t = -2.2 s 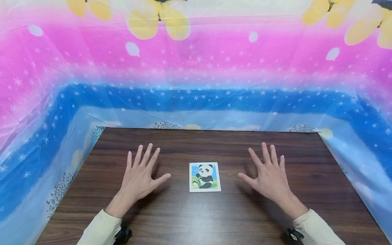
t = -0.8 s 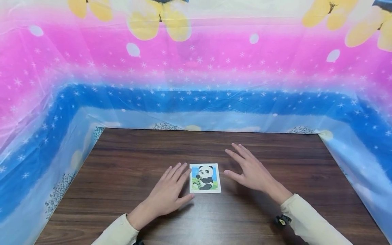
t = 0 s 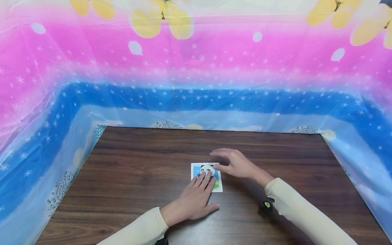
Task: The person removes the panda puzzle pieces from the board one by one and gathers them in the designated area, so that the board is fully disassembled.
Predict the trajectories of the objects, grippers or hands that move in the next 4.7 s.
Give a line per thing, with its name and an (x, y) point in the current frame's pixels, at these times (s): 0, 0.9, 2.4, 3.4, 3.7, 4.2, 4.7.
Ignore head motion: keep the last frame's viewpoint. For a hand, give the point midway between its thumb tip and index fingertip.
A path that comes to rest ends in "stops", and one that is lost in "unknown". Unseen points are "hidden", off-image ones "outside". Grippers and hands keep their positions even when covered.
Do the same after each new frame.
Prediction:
blue sky corner puzzle piece: (197, 170) (197, 170) (196, 170) (196, 170) (196, 170) (197, 166) (219, 160)
right hand: (207, 158) (196, 160) (191, 164) (191, 163) (191, 163) (193, 160) (215, 154)

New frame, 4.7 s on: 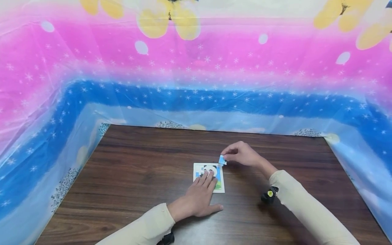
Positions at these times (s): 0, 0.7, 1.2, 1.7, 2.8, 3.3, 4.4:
blue sky corner puzzle piece: (222, 161) (242, 166) stops
white panda head puzzle piece: (208, 168) (208, 168) (208, 168) (208, 168) (208, 169) (208, 169) (232, 163)
right hand: (217, 155) (235, 160) (235, 161) (223, 157) (200, 164) (200, 165) (224, 157)

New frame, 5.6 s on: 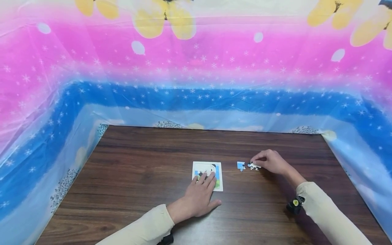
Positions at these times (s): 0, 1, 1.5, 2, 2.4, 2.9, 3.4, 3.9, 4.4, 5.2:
panda ear and sky corner puzzle piece: (216, 168) (216, 168) (215, 168) (215, 168) (216, 168) (215, 167) (220, 164) (240, 162) (259, 165) (267, 167)
right hand: (246, 160) (215, 158) (208, 163) (206, 165) (206, 167) (207, 164) (215, 158) (233, 155) (251, 157) (257, 161)

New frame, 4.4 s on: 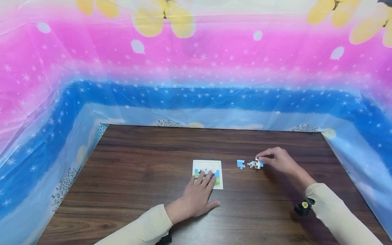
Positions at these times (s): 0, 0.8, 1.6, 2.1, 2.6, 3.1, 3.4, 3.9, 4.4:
right hand: (251, 156) (257, 159) (239, 155) (215, 155) (200, 160) (194, 165) stops

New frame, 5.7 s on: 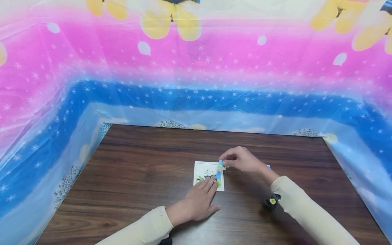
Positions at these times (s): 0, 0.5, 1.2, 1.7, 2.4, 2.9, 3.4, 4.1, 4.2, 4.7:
blue and green bamboo puzzle piece: (222, 165) (242, 172) (244, 177) stops
right hand: (216, 159) (235, 166) (236, 172) (237, 168) (227, 164) (223, 164) (218, 164) (206, 164) (205, 165) (203, 167)

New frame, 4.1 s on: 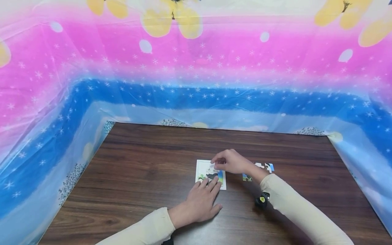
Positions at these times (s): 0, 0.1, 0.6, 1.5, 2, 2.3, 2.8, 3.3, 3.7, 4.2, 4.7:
black and white panda body puzzle piece: (211, 174) (211, 174) (211, 172) (227, 168) (252, 171) (260, 175) (260, 178) (260, 178) (259, 178) (259, 178) hidden
right hand: (208, 163) (207, 163) (205, 165) (221, 159) (245, 163) (252, 165) (252, 169) (252, 168) (251, 167) (231, 159) (216, 164)

